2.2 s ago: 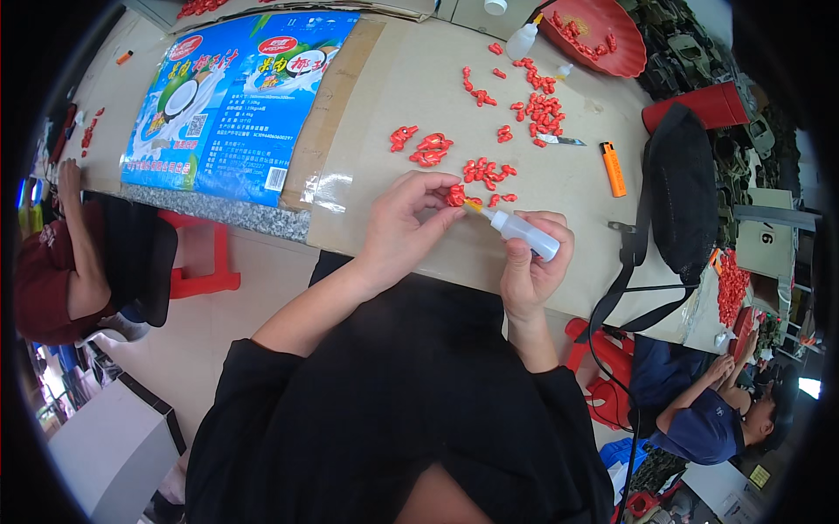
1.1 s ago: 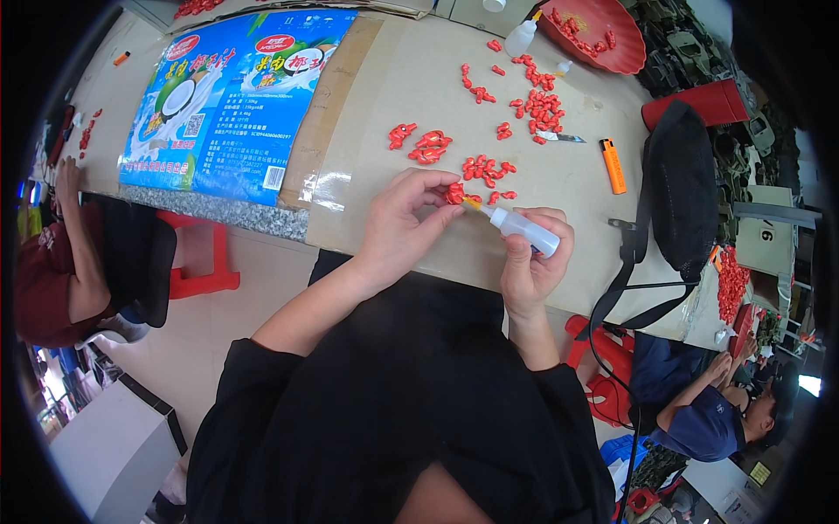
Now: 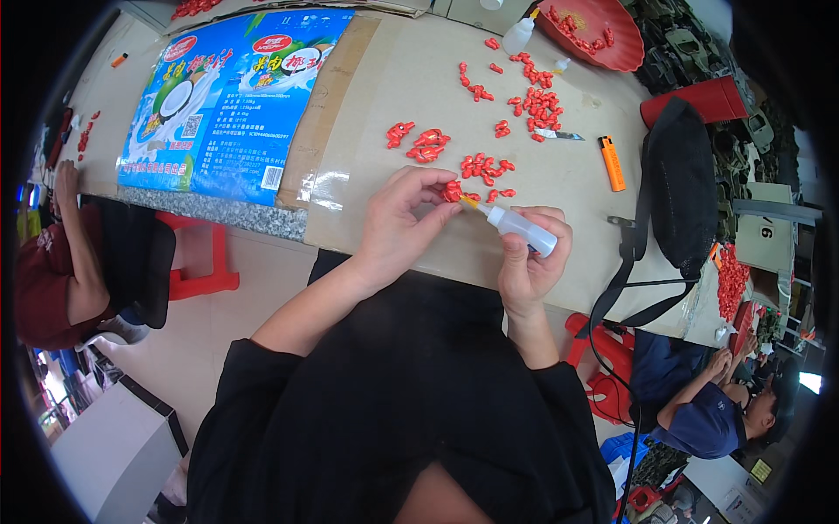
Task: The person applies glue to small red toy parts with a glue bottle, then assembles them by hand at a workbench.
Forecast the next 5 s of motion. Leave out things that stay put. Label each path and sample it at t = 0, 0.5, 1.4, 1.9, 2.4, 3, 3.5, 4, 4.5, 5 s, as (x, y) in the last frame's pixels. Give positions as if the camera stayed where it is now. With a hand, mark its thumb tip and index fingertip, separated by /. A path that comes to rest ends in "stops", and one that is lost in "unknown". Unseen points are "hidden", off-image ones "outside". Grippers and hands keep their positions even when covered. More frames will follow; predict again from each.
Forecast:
white glue bottle with yellow nozzle: hidden (521, 230) (521, 233) (520, 230) (520, 227) (521, 227) (524, 224) (529, 224) (533, 224) (538, 210)

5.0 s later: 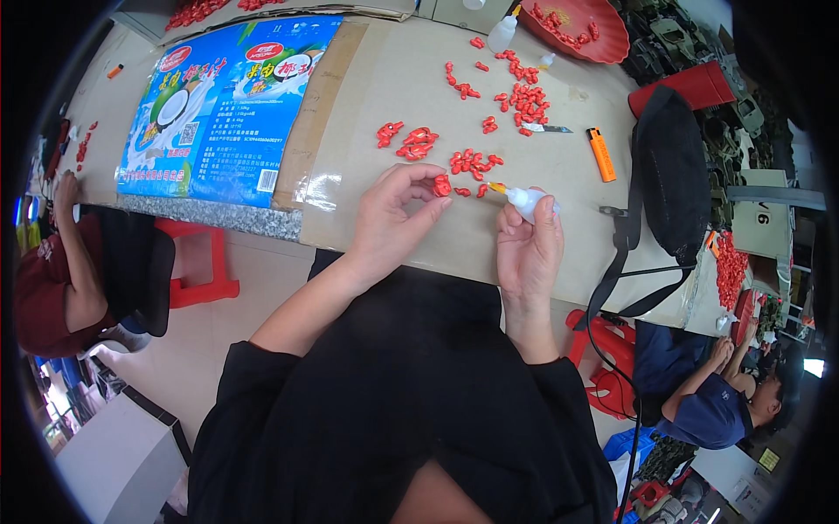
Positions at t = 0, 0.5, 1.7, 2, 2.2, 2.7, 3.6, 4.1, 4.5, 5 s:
white glue bottle with yellow nozzle: (528, 203) (510, 206) (486, 209) (451, 206) (459, 208) (485, 218) (516, 234) stops
orange lighter: (602, 155) (602, 155) (602, 155) (602, 155) (602, 155) (598, 149) (586, 204) (585, 208) stops
red toy body: (442, 186) (455, 196) (381, 164) stops
left hand: (445, 204)/(442, 173) (472, 219)/(479, 188) (455, 223)/(457, 178) (471, 229)/(473, 196) (474, 225)/(476, 201) (500, 243)/(495, 219) (528, 258)/(518, 240) stops
right hand: (556, 202)/(537, 193) (537, 201)/(510, 194) (518, 207)/(495, 206) (488, 212)/(471, 208) (580, 165)/(589, 158) (591, 154)/(604, 145) (570, 189)/(591, 204) (567, 194)/(596, 203) stops

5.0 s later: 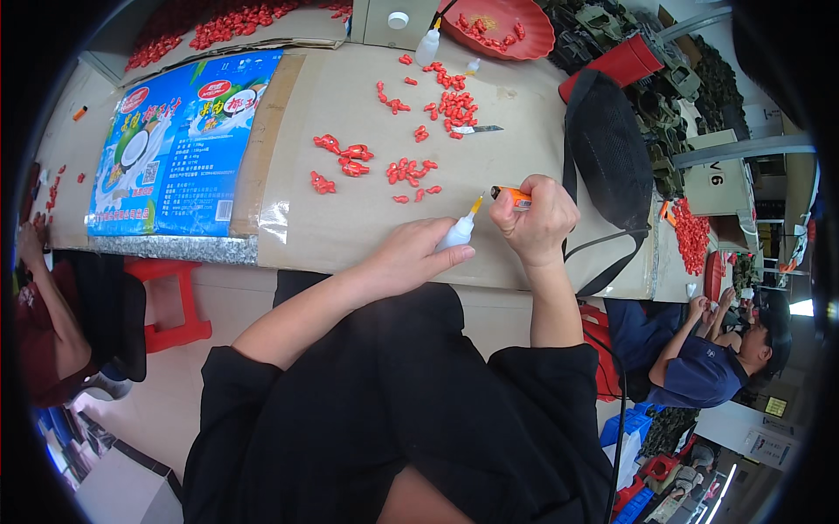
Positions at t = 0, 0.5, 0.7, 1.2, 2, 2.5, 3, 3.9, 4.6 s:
white glue bottle with yellow nozzle: (459, 233) (460, 234) (460, 234) (300, 297) (277, 303) (283, 300) (284, 301) (284, 302) (265, 318)
orange lighter: (515, 198) (513, 196) (515, 197) (360, 322) (265, 271) (268, 271) (273, 270) (277, 267) (299, 326)
left hand: (472, 255)/(461, 240) (475, 254)/(455, 247) (475, 254)/(458, 245) (317, 311)/(319, 286) (285, 304)/(289, 298) (292, 302)/(295, 296) (292, 301)/(296, 297) (293, 302)/(297, 297) (277, 318)/(276, 307)
right hand: (500, 187)/(530, 193) (498, 186)/(528, 192) (500, 186)/(529, 193) (364, 311)/(368, 299) (259, 273)/(276, 258) (263, 271)/(278, 260) (267, 269)/(281, 258) (268, 272)/(281, 259) (299, 340)/(288, 317)

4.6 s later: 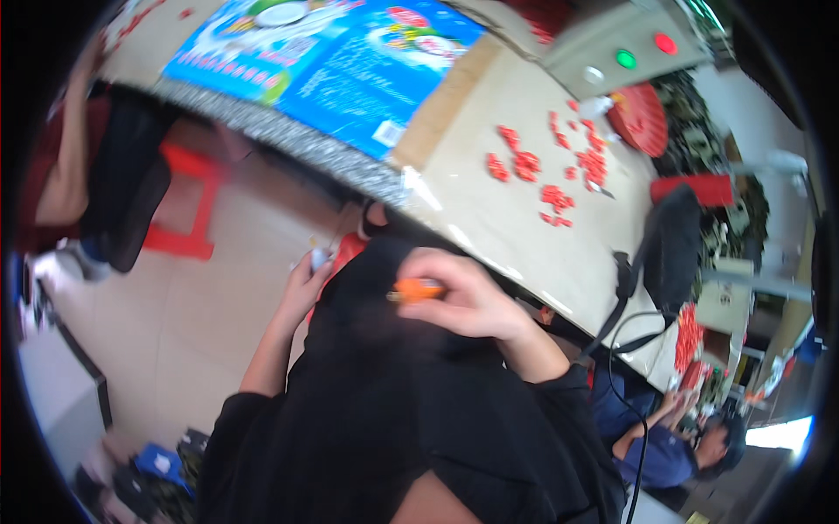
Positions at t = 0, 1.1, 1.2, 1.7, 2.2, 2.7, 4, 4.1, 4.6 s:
white glue bottle with yellow nozzle: (319, 261) (543, 332) (545, 327) (594, 343) (604, 352) (612, 260) (578, 257) stops
orange lighter: (417, 290) (639, 225) stops
red toy body: (497, 168) (497, 168) (497, 168) (503, 179) (525, 190) (529, 206) stops
left hand: (334, 267)/(335, 255) (558, 376)/(578, 317) (559, 371)/(579, 313) (484, 181)/(513, 166) (524, 201)/(528, 169) (526, 221)/(542, 192) (519, 224)/(527, 197) stops
right hand: (415, 304)/(416, 276) (568, 363)/(525, 286) (557, 362)/(519, 286) (617, 351)/(583, 332) (624, 359)/(597, 336) (633, 272)/(614, 252) (565, 263)/(585, 248) stops

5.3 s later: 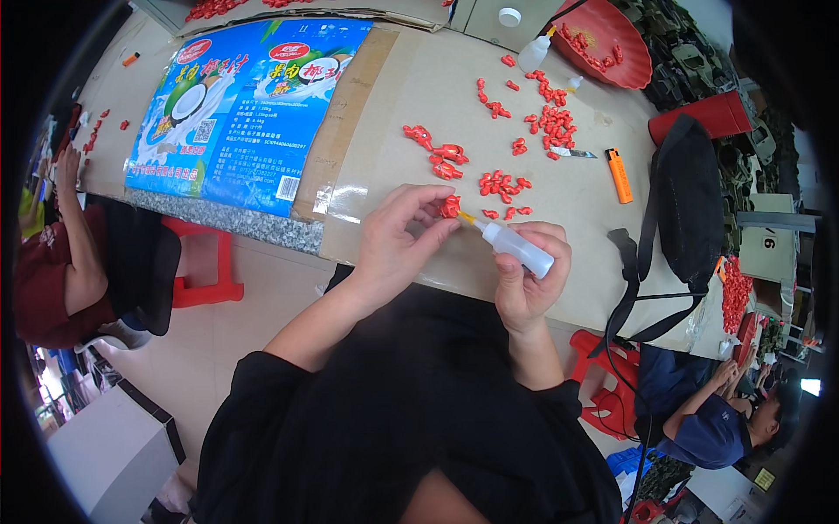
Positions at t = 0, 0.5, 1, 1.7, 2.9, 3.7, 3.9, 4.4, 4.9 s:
white glue bottle with yellow nozzle: (518, 248) (519, 249) (520, 251) (529, 229) (525, 232) (526, 237) (526, 237) (525, 239) (562, 227)
right hand: (502, 258)/(529, 236) (495, 258)/(532, 234) (497, 259)/(533, 237) (531, 229)/(532, 214) (524, 233)/(529, 216) (515, 242)/(535, 225) (513, 241)/(533, 224) (518, 242)/(531, 227) (564, 241)/(569, 222)

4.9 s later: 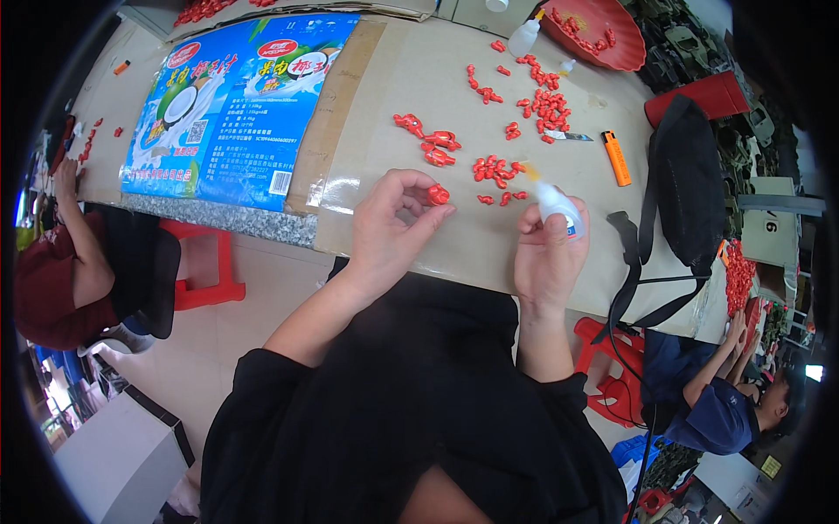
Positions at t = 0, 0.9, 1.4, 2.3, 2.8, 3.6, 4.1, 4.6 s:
white glue bottle with yellow nozzle: (557, 210) (558, 206) (567, 208) (535, 233) (527, 241) (519, 244) (517, 230) (508, 210)
red toy body: (438, 195) (449, 207) (456, 212) (459, 219) (461, 224) (460, 228) (456, 219) (453, 208)
small red toy part: (519, 195) (519, 195) (528, 207) (490, 220) (470, 226) (465, 230) (463, 223) (464, 213)
left hand: (448, 212)/(431, 188) (445, 225)/(448, 200) (445, 223)/(456, 202) unknown
right hand: (559, 223)/(565, 204) (542, 203)/(542, 186) (534, 212)/(533, 208) (503, 226)/(504, 214) (485, 235)/(488, 228) (479, 238)/(483, 233) (480, 227)/(480, 221) (473, 215)/(474, 211)

